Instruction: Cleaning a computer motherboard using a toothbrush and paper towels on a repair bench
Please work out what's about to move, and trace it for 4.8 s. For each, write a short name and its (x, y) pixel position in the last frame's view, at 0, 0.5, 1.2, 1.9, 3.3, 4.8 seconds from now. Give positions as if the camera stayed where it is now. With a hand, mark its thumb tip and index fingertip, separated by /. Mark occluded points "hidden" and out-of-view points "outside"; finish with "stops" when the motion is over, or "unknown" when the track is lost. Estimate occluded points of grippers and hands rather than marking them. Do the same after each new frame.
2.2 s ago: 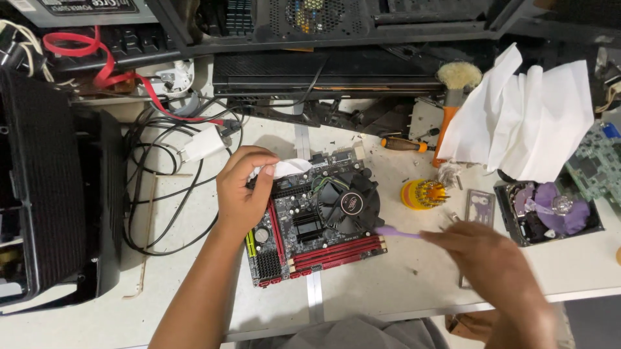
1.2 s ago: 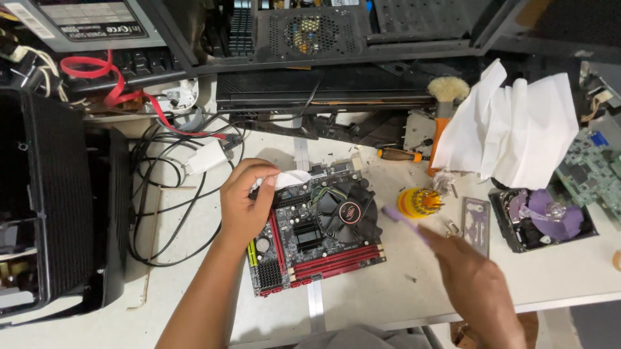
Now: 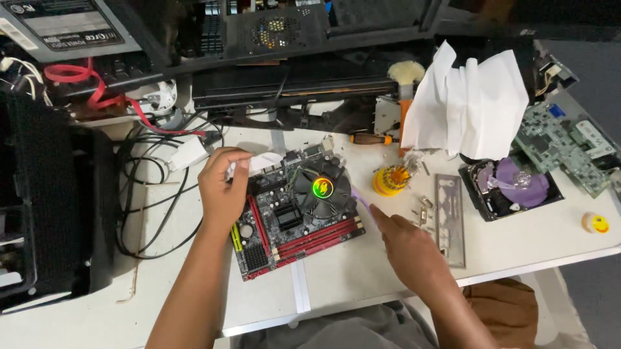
motherboard with CPU fan: (294, 211) (296, 197) (284, 214) (285, 217) (278, 216) (261, 223)
purple toothbrush: (376, 215) (364, 196) (376, 215) (373, 218) (387, 227) (343, 220)
small crumpled paper towel: (258, 163) (255, 156) (300, 176) (308, 202) (266, 205) (272, 207)
left hand: (244, 160)/(251, 156) (242, 155)/(248, 151) (318, 230)/(312, 170) (307, 225)/(302, 201) (271, 220)/(269, 218) (271, 221)/(263, 223)
right hand: (388, 236)/(373, 206) (379, 214)/(361, 184) (394, 238)/(377, 208) (388, 238)/(372, 212) (406, 240)/(387, 223) (351, 234)/(340, 209)

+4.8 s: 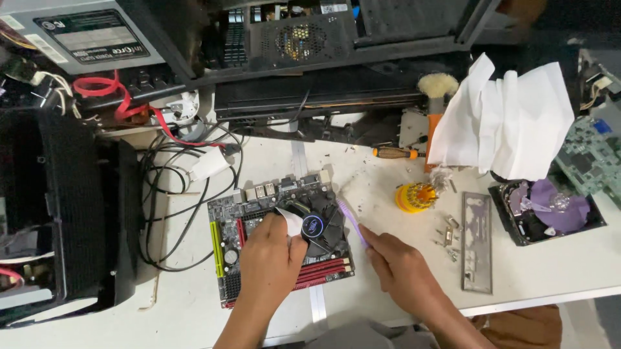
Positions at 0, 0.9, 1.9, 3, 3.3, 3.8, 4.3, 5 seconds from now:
motherboard with CPU fan: (280, 239) (286, 231) (285, 237) (283, 230) (284, 230) (284, 228) (277, 234) (274, 251)
purple toothbrush: (363, 238) (370, 241) (366, 227) (372, 218) (363, 234) (370, 240) (392, 222) (372, 241)
small crumpled paper towel: (291, 223) (298, 207) (298, 209) (299, 208) (299, 209) (300, 206) (285, 211) (262, 230)
left hand: (290, 237)/(282, 239) (304, 221)/(295, 215) (303, 221)/(293, 219) (305, 225)/(294, 215) (304, 226)/(293, 216) (304, 221)/(294, 213) (284, 226)/(281, 225) (264, 248)/(272, 241)
right hand: (371, 253)/(360, 226) (381, 250)/(360, 223) (376, 241)/(362, 213) (384, 239)/(372, 207) (375, 254)/(362, 220) (380, 258)/(368, 225) (403, 250)/(394, 216) (388, 269)/(377, 234)

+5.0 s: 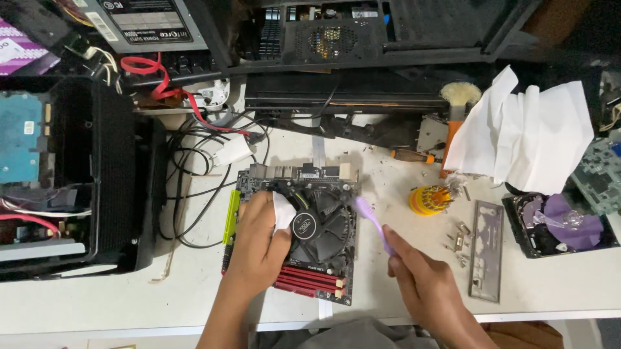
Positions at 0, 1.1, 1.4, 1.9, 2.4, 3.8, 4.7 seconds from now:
motherboard with CPU fan: (292, 231) (279, 225) stops
purple toothbrush: (383, 236) (392, 210) (374, 224) (394, 264) (398, 245) stops
small crumpled paper towel: (282, 211) (296, 214) (282, 212) (296, 197) (391, 241) (361, 250) (373, 251)
left hand: (282, 228)/(290, 223) (290, 230)/(288, 226) (277, 227)/(273, 225) (303, 214)/(302, 202) (320, 222)/(317, 205) (304, 202)/(308, 195) (306, 202)/(309, 195)
right hand: (397, 263)/(390, 229) (398, 236)/(393, 203) (390, 246)/(377, 216) (406, 275)/(395, 259) (407, 252)/(406, 231) (365, 267)/(359, 273) (378, 252)/(373, 258)

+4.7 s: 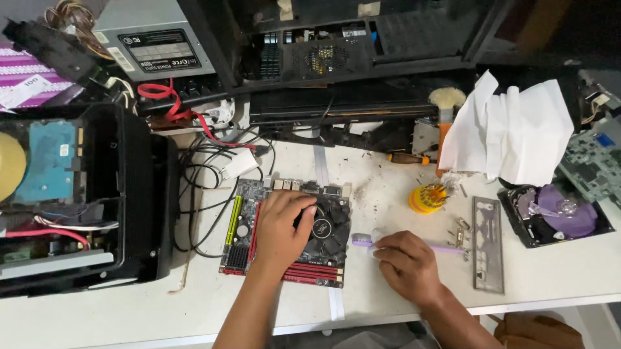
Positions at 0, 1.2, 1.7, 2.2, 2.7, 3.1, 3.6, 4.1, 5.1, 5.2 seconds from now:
motherboard with CPU fan: (287, 232) (287, 237) (285, 235) (263, 227) (208, 233) (188, 253) (159, 256) (168, 261) (234, 284) (247, 281)
small crumpled paper towel: (377, 249) (387, 236) (352, 296) (341, 204) (318, 289) (301, 180) hidden hidden hidden hidden
left hand: (311, 206)/(314, 200) (347, 255)/(339, 203) (327, 266)/(339, 219) (283, 254)/(232, 167) (201, 279)/(78, 182) (174, 310)/(32, 203) (134, 313)/outside (155, 323)/(4, 215) (256, 314)/(141, 231) (267, 307)/(163, 234)
right hand: (382, 249)/(378, 256) (391, 251)/(384, 252) (368, 321)/(359, 308) (337, 219)/(327, 217) (311, 326)/(312, 310) (296, 182)/(303, 193) (225, 309)/(231, 302) (291, 178)/(282, 174) (316, 180)/(310, 181) (321, 184)/(310, 183)

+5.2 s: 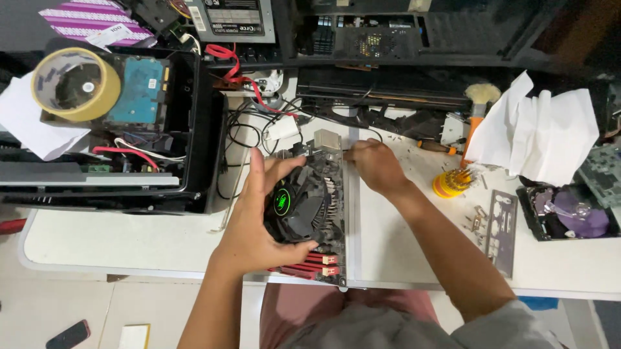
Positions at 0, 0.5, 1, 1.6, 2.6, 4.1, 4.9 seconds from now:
motherboard with CPU fan: (308, 207) (324, 206) (316, 224) (316, 222) (322, 226) (312, 217) (311, 217)
small crumpled paper towel: hidden (389, 224) (387, 184) (379, 136) (369, 150) hidden (369, 168)
left hand: (315, 239)/(253, 150) (353, 241)/(346, 163) (350, 254)/(347, 190) (353, 248)/(347, 188) (356, 252)/(358, 193) (351, 240)/(353, 183) (348, 239)/(356, 182)
right hand: (353, 159)/(343, 158) (409, 232)/(397, 228) (385, 186)/(375, 191) (388, 150)/(387, 148) (393, 158)/(374, 151) (413, 274)/(406, 266) (370, 161)/(364, 172)

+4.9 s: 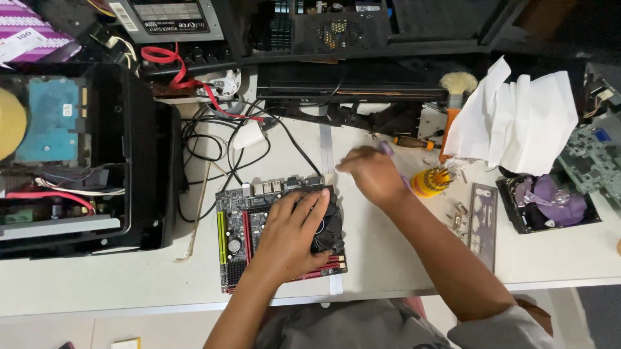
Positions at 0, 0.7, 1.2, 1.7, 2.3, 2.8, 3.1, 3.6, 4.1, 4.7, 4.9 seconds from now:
motherboard with CPU fan: (280, 234) (279, 235) (278, 237) (281, 235) (281, 233) (281, 236) (304, 236) (313, 236) stops
purple toothbrush: (405, 181) (405, 181) (405, 181) (405, 181) (405, 181) (405, 181) (411, 188) (389, 188) (392, 180) stops
small crumpled paper towel: (342, 171) hidden hidden hidden hidden (382, 157) (374, 153) (374, 153) (367, 154) stops
left hand: (323, 251)/(326, 193) (331, 253)/(323, 191) (330, 251)/(324, 190) (330, 252)/(325, 191) (331, 250)/(325, 190) (331, 254)/(330, 196) (349, 268)/(370, 216) (350, 250)/(342, 187) (368, 171)/(360, 154) (376, 170)/(360, 155) (377, 171)/(361, 155)
right hand: (344, 162)/(338, 173) (360, 298)/(358, 296) (424, 249)/(404, 246) (382, 175)/(374, 170) (390, 204)/(377, 203) (396, 189)/(385, 174) (416, 210)/(420, 199) (400, 223)/(392, 187) (396, 204)/(388, 175) (412, 206)/(399, 176) (408, 210)/(393, 181)

